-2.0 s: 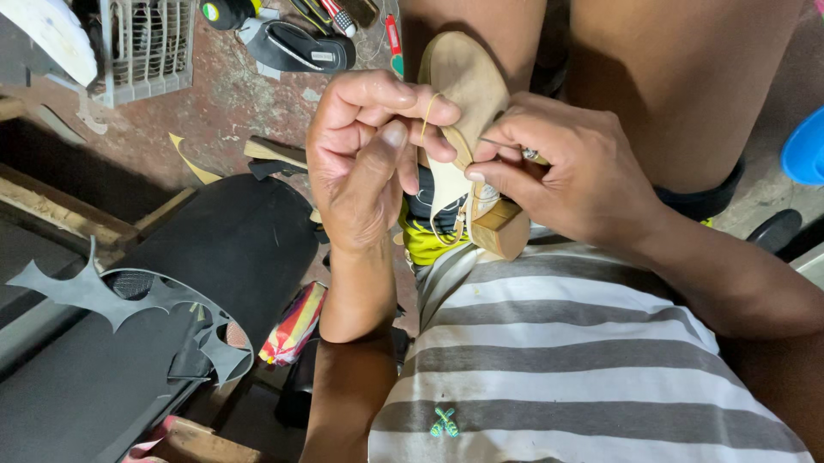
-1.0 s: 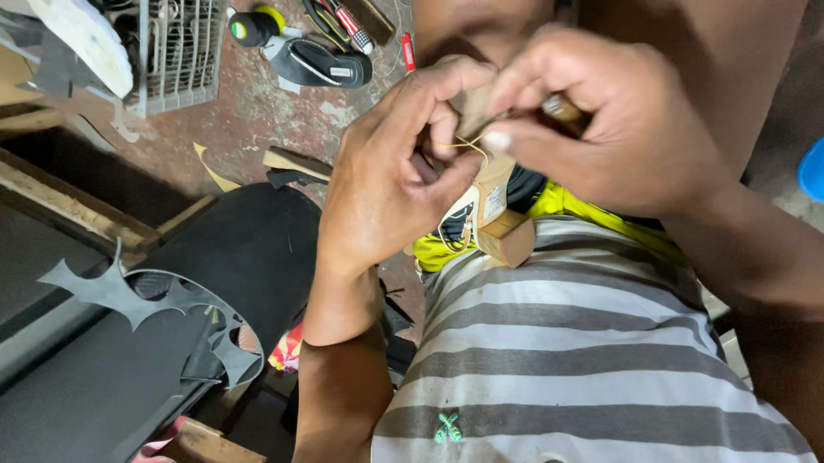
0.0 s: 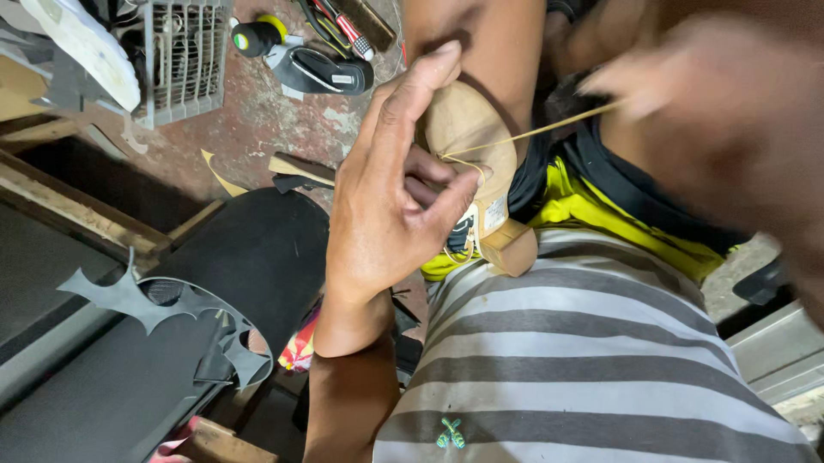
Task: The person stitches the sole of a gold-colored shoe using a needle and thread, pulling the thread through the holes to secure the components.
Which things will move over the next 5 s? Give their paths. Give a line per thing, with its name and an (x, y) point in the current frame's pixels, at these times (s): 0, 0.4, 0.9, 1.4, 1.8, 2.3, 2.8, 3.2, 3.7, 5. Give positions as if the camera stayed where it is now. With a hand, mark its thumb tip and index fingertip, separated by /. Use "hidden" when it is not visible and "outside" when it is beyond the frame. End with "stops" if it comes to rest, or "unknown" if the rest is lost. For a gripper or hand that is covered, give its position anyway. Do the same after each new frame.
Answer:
cream and gold heeled shoe: (483, 174) (491, 180) (484, 172) (503, 169) (490, 169) (491, 172) (484, 165) (481, 190) (519, 203) (498, 203)
stitching awl with wooden handle: hidden hidden (545, 142) (562, 131) (544, 142) (567, 144) (559, 150) (624, 99) (571, 70) (673, 77)
tan thread: (528, 134) (482, 161) (520, 142) (444, 144) (518, 137) (503, 153) (499, 146) (485, 122) (630, 82) (758, 117)
left hand: (477, 170)/(442, 58) (475, 182)/(454, 79) (473, 161)/(458, 118) (388, 145)/(377, 180) (461, 153)/(451, 122) (460, 156)/(449, 179) (427, 167)/(409, 177) (439, 147)/(436, 140) (454, 124)/(448, 150) (445, 181)/(455, 109)
right hand: (597, 126)/(575, 95) (518, 153)/(502, 107) (465, 192)/(477, 101) (496, 165)/(507, 96) (489, 180)/(500, 68) (515, 184)/(526, 134) (516, 165)/(531, 149) (568, 112)/(571, 100) (522, 58)/(523, 104) (647, 63)/(616, 50)

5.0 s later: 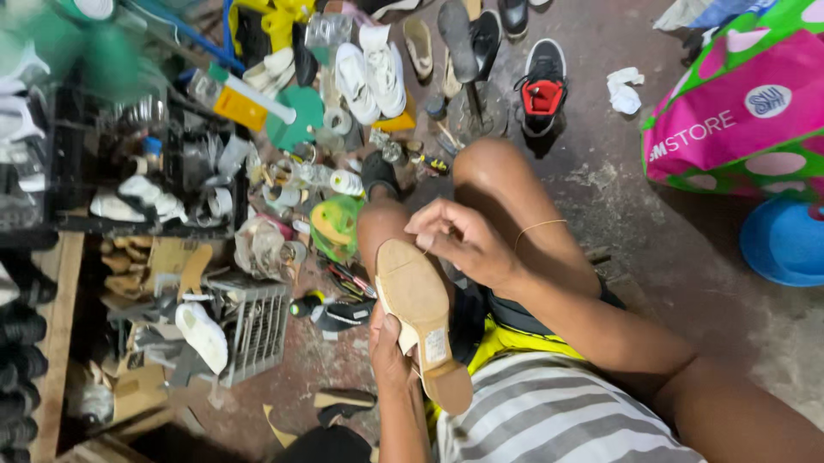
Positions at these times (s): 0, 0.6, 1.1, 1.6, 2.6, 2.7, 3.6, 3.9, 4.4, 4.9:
cream and gold heeled shoe: (420, 319) (436, 317) (414, 320) (417, 311) (420, 311) (420, 311) (441, 291) (447, 289) (455, 289) (456, 289)
stitching awl with wooden handle: (451, 231) (447, 234) (538, 248) (500, 260) (413, 288) (414, 288) (451, 266) (455, 264) (465, 265) (471, 268)
tan thread: (525, 231) (514, 212) (472, 295) (466, 298) (451, 306) stops
left hand: (389, 317)/(396, 281) (406, 311)/(422, 289) (382, 320)/(399, 293) (401, 325)/(413, 295) (422, 336)/(427, 309) (422, 336)/(427, 308) (459, 315)/(445, 290) (469, 313)/(453, 290) stops
right hand: (429, 231)/(424, 231) (423, 248)/(419, 242) (522, 261)/(520, 259) unknown

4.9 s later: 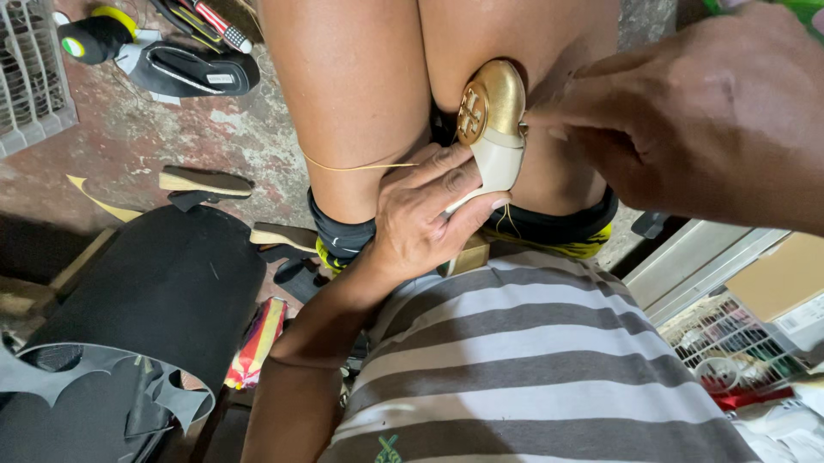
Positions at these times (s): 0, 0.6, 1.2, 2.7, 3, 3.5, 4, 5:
cream and gold heeled shoe: (489, 161) (483, 166) (499, 169) (458, 201) (457, 205) (459, 180) (472, 175) (468, 197)
stitching awl with wooden handle: (530, 126) (564, 130) (600, 134) hidden hidden hidden (524, 139) (526, 142)
tan thread: (507, 216) (507, 216) (455, 197) (514, 225) (506, 245) (502, 215) (512, 218) (529, 217)
left hand: (502, 204)/(492, 163) (470, 216)/(457, 182) (428, 201)/(403, 182) (454, 157)/(458, 159) (452, 178)/(464, 163) (453, 162)/(455, 163) (453, 160)/(456, 156) (481, 187)/(450, 114)
right hand: (586, 131)/(549, 116) (566, 146)/(570, 134) (616, 156)/(578, 127) (549, 168)/(540, 160) (576, 181)/(529, 176) (569, 161)/(548, 146) (557, 163)/(563, 132) (542, 162)/(569, 133)

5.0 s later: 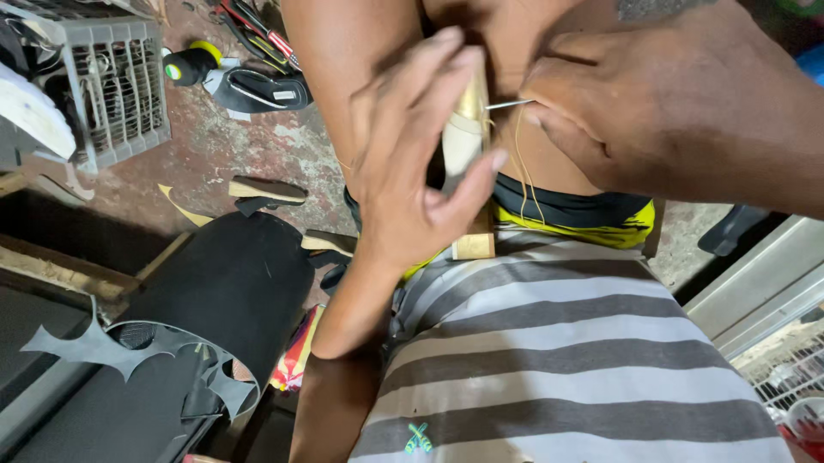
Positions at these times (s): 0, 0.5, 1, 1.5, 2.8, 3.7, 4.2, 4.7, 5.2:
cream and gold heeled shoe: (469, 154) (464, 160) (465, 149) (460, 144) (464, 199) (462, 172) (461, 182) (469, 160) (451, 171)
stitching awl with wooden handle: (521, 103) (523, 116) (584, 71) (557, 111) (519, 168) (562, 126) (585, 104) (482, 132) (563, 109)
tan thread: (523, 167) (515, 174) (515, 91) (517, 118) (456, 151) (479, 133) (545, 91) (546, 46) (523, 176)
left hand: (478, 143)/(441, 70) (478, 113)/(478, 90) (467, 106)/(465, 80) (494, 137)/(486, 94) (363, 145)/(372, 105) (388, 100)/(391, 53) (420, 120)/(427, 70) (405, 92)/(399, 35) (403, 110)/(403, 62)
right hand: (537, 119)/(562, 91) (547, 112)/(546, 136) (632, 87)/(604, 61) (609, 134)/(573, 101) (490, 171)/(499, 152) (527, 166)/(526, 145) (547, 139)/(536, 142) (479, 160)/(494, 122) (520, 134)/(524, 114)

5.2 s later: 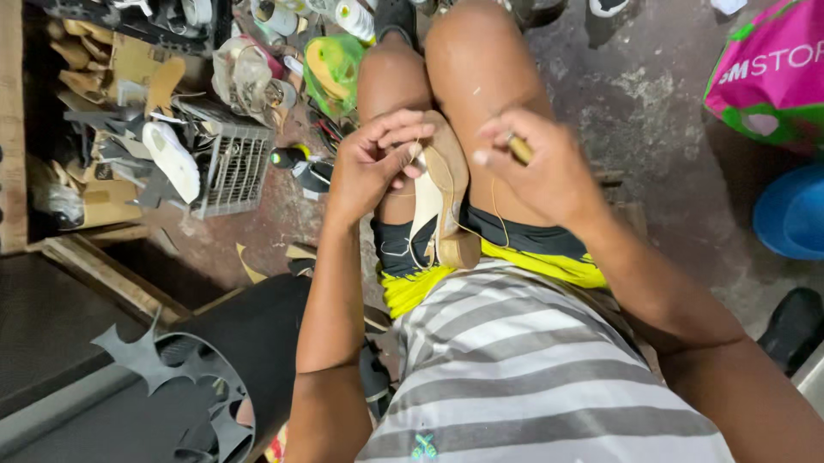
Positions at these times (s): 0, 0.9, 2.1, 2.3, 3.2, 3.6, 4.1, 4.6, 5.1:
cream and gold heeled shoe: (440, 193) (435, 203) (435, 176) (433, 176) (443, 158) (440, 154) (451, 164) (443, 159) (450, 163)
stitching awl with wooden handle: (512, 144) (482, 136) (525, 127) (461, 133) (475, 126) (467, 119) (471, 112) (495, 115) (477, 72)
tan thread: (493, 199) (474, 193) (484, 123) (447, 132) (422, 160) (416, 158) (460, 122) (452, 127) (450, 122)
left hand: (410, 148)/(414, 118) (430, 167)/(428, 126) (455, 152)/(410, 54) (448, 160)/(413, 76) (387, 181)/(376, 204) (371, 174)/(359, 158) (428, 165)/(411, 172) (412, 158)/(401, 140) (439, 147)/(407, 149)
right hand: (481, 159)/(486, 147) (459, 156)/(457, 156) (546, 123)/(531, 89) (473, 145)/(458, 114) (437, 152)/(443, 93) (431, 149)/(439, 85) (437, 162)/(453, 81) (466, 135)/(484, 120) (455, 77)/(478, 104)

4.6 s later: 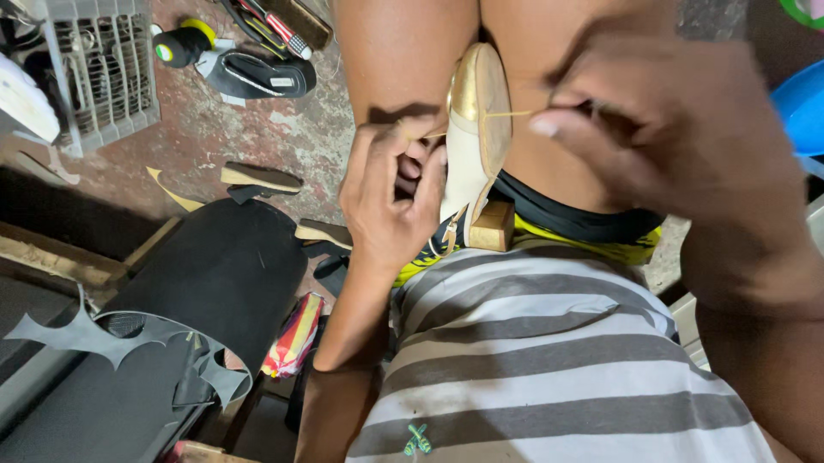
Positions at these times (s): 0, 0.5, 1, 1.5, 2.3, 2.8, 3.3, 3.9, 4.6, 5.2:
cream and gold heeled shoe: (476, 148) (481, 145) (492, 150) (479, 151) (478, 173) (489, 166) (515, 146) (521, 148) (538, 147) (526, 157)
stitching awl with wooden handle: (595, 108) (625, 61) (617, 28) (701, 89) (503, 169) (514, 161) (559, 124) (569, 130) (584, 135) hidden
tan thread: (509, 114) (515, 114) (537, 110) (565, 96) (623, 89) (624, 81) (574, 84) (577, 87) (603, 70) (594, 84)
left hand: (432, 150)/(419, 127) (468, 126)/(423, 136) (466, 132)/(422, 154) (474, 148)/(438, 75) (437, 160)/(458, 94) (462, 159)/(477, 94) (510, 132)/(515, 72) (519, 132)/(527, 71) (555, 143)/(549, 77) (548, 147)/(541, 82)
right hand: (537, 135)/(574, 113) (587, 75)/(602, 115) (578, 24)/(581, 67) (723, 37)/(655, 50) (528, 179)/(499, 155) (552, 175)/(517, 147) (627, 159)/(569, 113) (657, 165)/(589, 116) (671, 198)/(609, 123) (635, 172)/(608, 129)

